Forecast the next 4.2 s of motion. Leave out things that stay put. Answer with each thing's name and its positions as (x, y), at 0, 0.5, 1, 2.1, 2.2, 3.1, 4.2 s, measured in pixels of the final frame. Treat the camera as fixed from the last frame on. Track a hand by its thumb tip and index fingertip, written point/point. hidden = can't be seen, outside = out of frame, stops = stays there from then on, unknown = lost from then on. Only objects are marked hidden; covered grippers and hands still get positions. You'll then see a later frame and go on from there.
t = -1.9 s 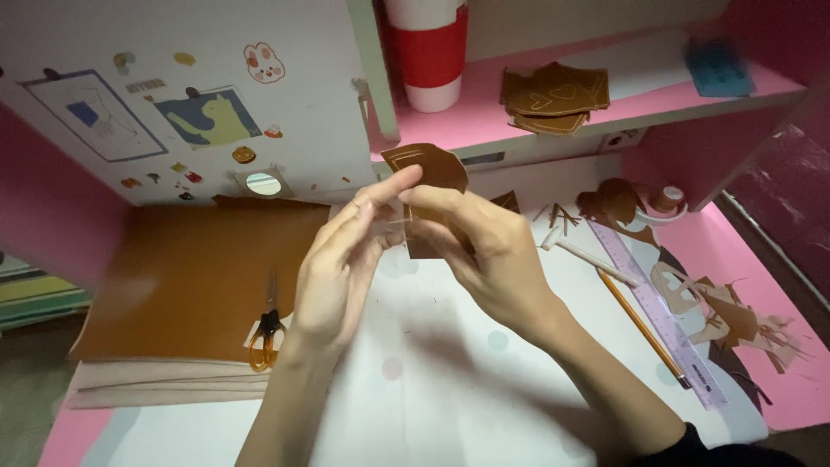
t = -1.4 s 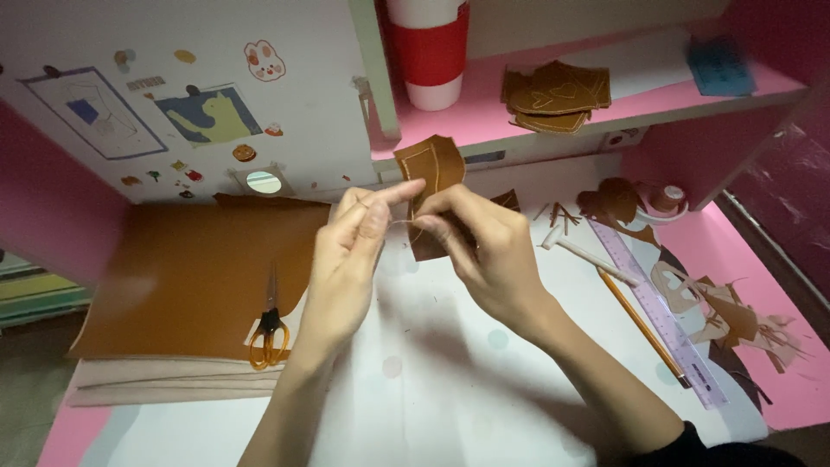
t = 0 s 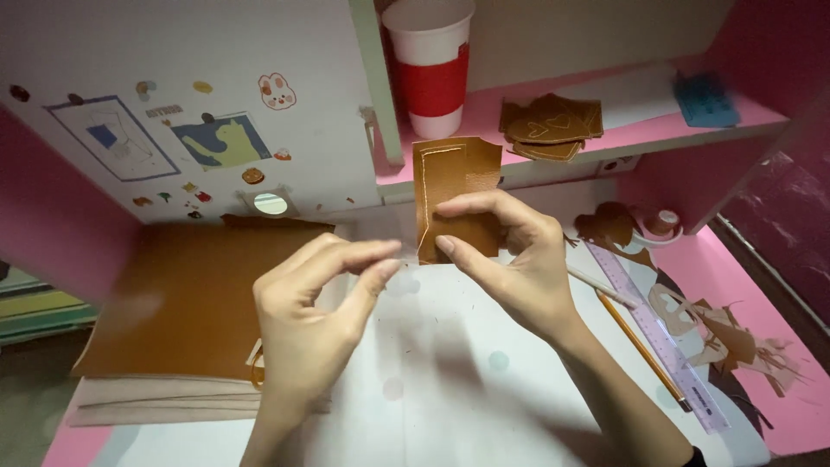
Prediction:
brown leather piece with stitched edge: (458, 195) (461, 195) (458, 199) (445, 212) (445, 214) (439, 223) (431, 228)
sewing needle with thread: (403, 252) (412, 250) (414, 249) (424, 274) (424, 277) hidden (428, 255)
left hand: (393, 256)/(396, 246) (397, 261)/(405, 263) (400, 263)/(409, 266) (409, 247)/(426, 237) (408, 250)/(408, 242) (408, 249)/(418, 221) (416, 261)/(422, 251)
right hand: (440, 239)/(444, 214) (437, 246)/(444, 218) (436, 244)/(439, 220) (427, 252)/(441, 237) (426, 251)/(443, 238) (447, 234)/(440, 232) (445, 238)/(435, 237)

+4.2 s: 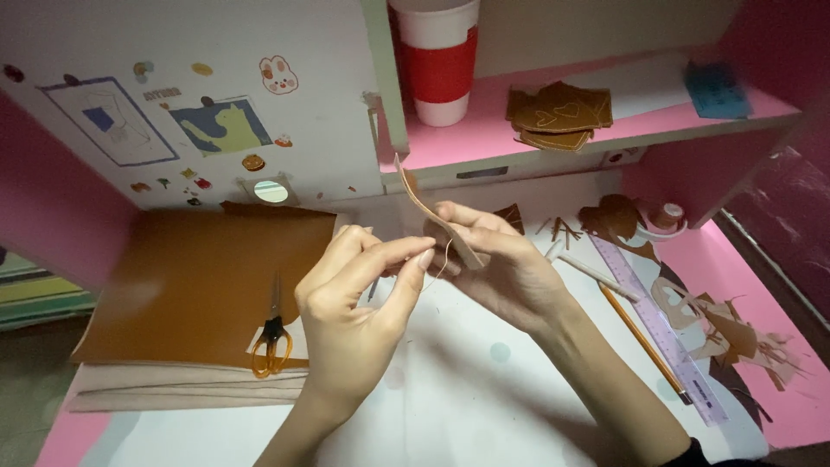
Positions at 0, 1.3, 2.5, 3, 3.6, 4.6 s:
brown leather piece with stitched edge: (437, 218) (452, 194) (457, 193) (458, 198) (468, 189) (504, 166)
sewing needle with thread: (434, 246) hidden (417, 271) (421, 265) hidden hidden
left hand: (422, 252)/(429, 242) (373, 241)/(393, 221) (415, 237)/(440, 227) (415, 241)/(417, 250) (416, 230)/(442, 236) (489, 295)/(495, 308)
right hand: (452, 229)/(441, 228) (440, 235)/(432, 213) (436, 238)/(445, 218) (442, 240)/(446, 216) (451, 222)/(461, 202) (483, 188)/(500, 183)

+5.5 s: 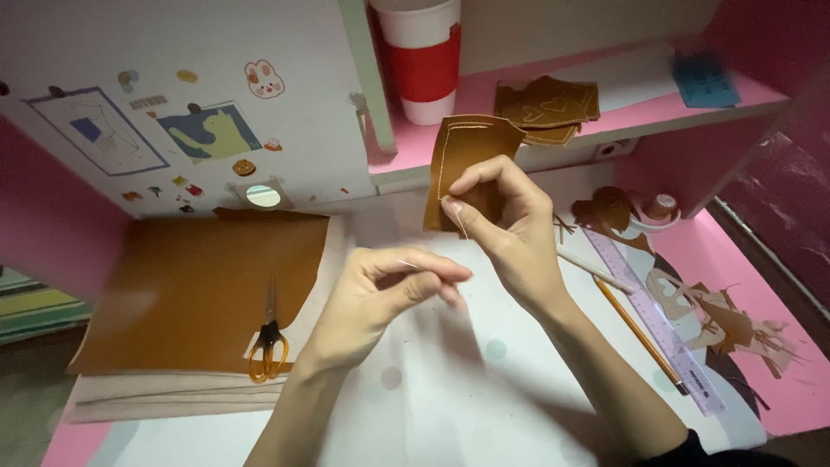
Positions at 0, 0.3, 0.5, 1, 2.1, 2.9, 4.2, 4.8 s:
brown leather piece with stitched edge: (471, 166) (461, 169) (466, 173) (465, 179) (442, 240) (453, 190) (445, 203) (441, 227)
sewing needle with thread: (412, 266) (411, 249) (414, 245) (419, 239) (421, 261) hidden (398, 241) (421, 246)
left hand: (441, 277)/(462, 273) (406, 243)/(429, 239) (411, 245)/(406, 227) (414, 246)/(418, 241) (417, 245)/(425, 245) (406, 228)/(415, 245) (389, 238)/(401, 208) (409, 248)/(420, 243)
right hand: (446, 199)/(454, 189) (443, 204)/(456, 189) (443, 208)/(463, 192) (438, 212)/(462, 201) (444, 225)/(434, 257) (429, 225)/(493, 147) (430, 218)/(423, 241) (436, 237)/(435, 258)

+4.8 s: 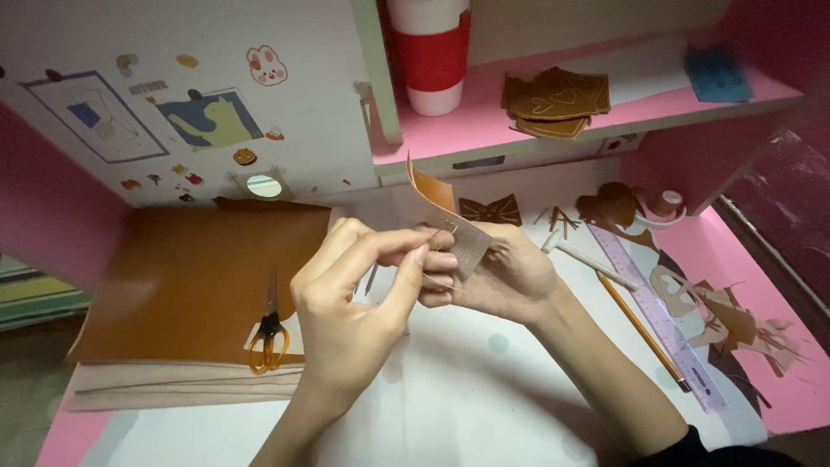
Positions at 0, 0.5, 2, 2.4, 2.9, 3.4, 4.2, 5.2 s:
brown leather piece with stitched edge: (450, 221) (450, 198) (457, 200) (452, 202) (471, 201) (459, 200) (486, 172) (474, 202)
sewing needle with thread: (432, 240) (433, 237) hidden hidden (427, 239) (438, 242) (455, 248) (426, 227)
left hand: (419, 242)/(431, 237) (415, 248)/(425, 241) (413, 232)/(408, 199) (387, 246)/(396, 253) (421, 237)/(439, 227) (400, 233)/(411, 239) (455, 256)/(460, 259) (414, 239)/(424, 232)
right hand: (445, 231)/(444, 253) (442, 215)/(453, 238) (436, 219)/(447, 231) (433, 218)/(455, 244) (444, 222)/(449, 216) (421, 217)/(415, 245) (464, 190)/(468, 190) (449, 199)/(446, 199)

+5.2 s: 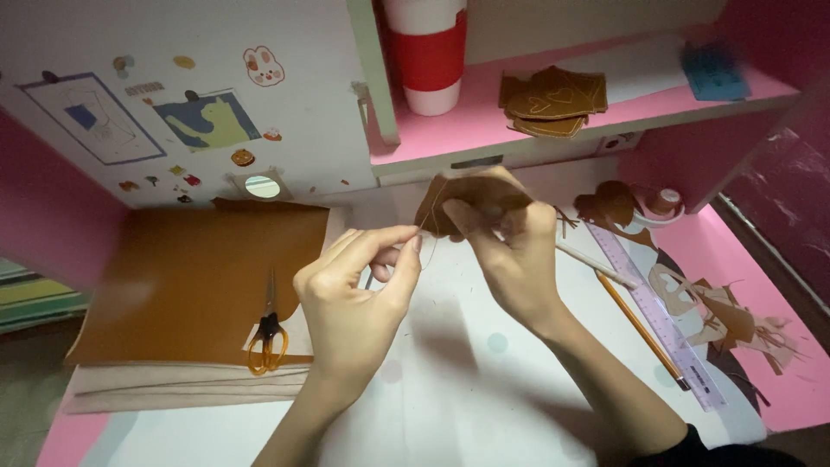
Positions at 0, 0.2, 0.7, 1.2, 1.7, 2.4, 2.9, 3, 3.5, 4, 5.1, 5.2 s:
brown leather piece with stitched edge: (469, 201) (455, 241) (412, 282) (474, 210) (459, 212) (456, 219) (468, 185) (469, 181) (456, 213) (453, 213) (450, 209) (458, 197)
sewing needle with thread: (421, 227) (420, 230) (416, 237) (411, 243) hidden hidden (397, 233) (408, 233) (442, 247) stops
left hand: (410, 239)/(419, 232) (412, 238)/(419, 232) (402, 229)/(402, 218) (406, 226)/(424, 221) (399, 222)/(403, 223) (386, 219)/(391, 213) (369, 216)/(392, 205) (395, 226)/(409, 217) (429, 252)/(433, 251) (425, 248)/(433, 250) stops
right hand: (445, 198)/(442, 199) (463, 251)/(431, 214) (420, 255)/(410, 250) (430, 211)/(429, 215) (419, 230)/(423, 210) (418, 234)/(418, 222) (446, 201)/(437, 225) (449, 195)/(442, 237) (446, 213)/(455, 252) (443, 213)/(454, 246) (438, 217)/(451, 250) (441, 212)/(478, 263)

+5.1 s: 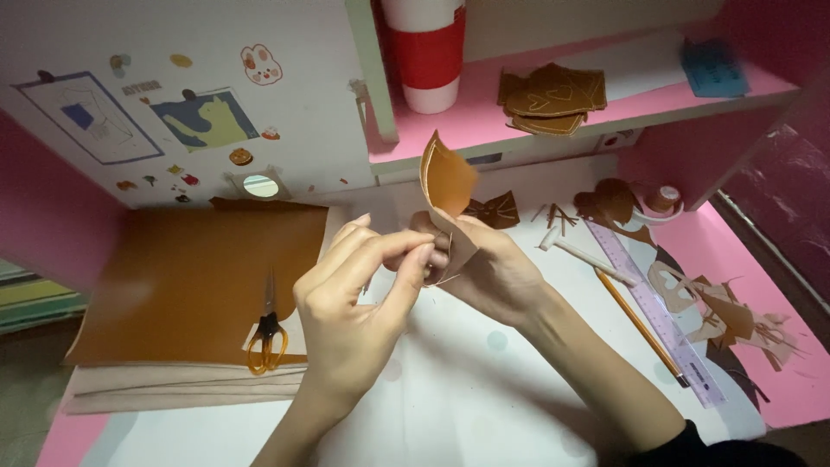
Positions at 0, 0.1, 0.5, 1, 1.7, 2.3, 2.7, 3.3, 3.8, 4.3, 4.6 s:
brown leather piece with stitched edge: (450, 208) (458, 195) (449, 211) (447, 209) (465, 189) (452, 203) (454, 200) (463, 195) (469, 194) (464, 193) (457, 196)
sewing needle with thread: (437, 243) (438, 244) (439, 243) (438, 243) (427, 245) hidden hidden hidden (405, 225) (392, 221) (388, 218)
left hand: (422, 244)/(430, 250) (423, 245)/(427, 251) (423, 244)/(431, 250) (425, 246)/(432, 247) (418, 248)/(430, 243) (420, 251)/(415, 261) (407, 233)/(396, 215) (376, 234)/(377, 240) (421, 241)/(435, 244) (406, 237)/(412, 233) (397, 227)/(407, 227)
right hand: (437, 215)/(451, 248) (440, 210)/(478, 261) (440, 217)/(456, 249) (433, 234)/(454, 254) (444, 214)/(455, 238) (431, 227)/(455, 248) (432, 219)/(454, 248) (436, 206)/(444, 237) (447, 217)/(438, 220) (435, 210)/(433, 239) (428, 217)/(430, 252)

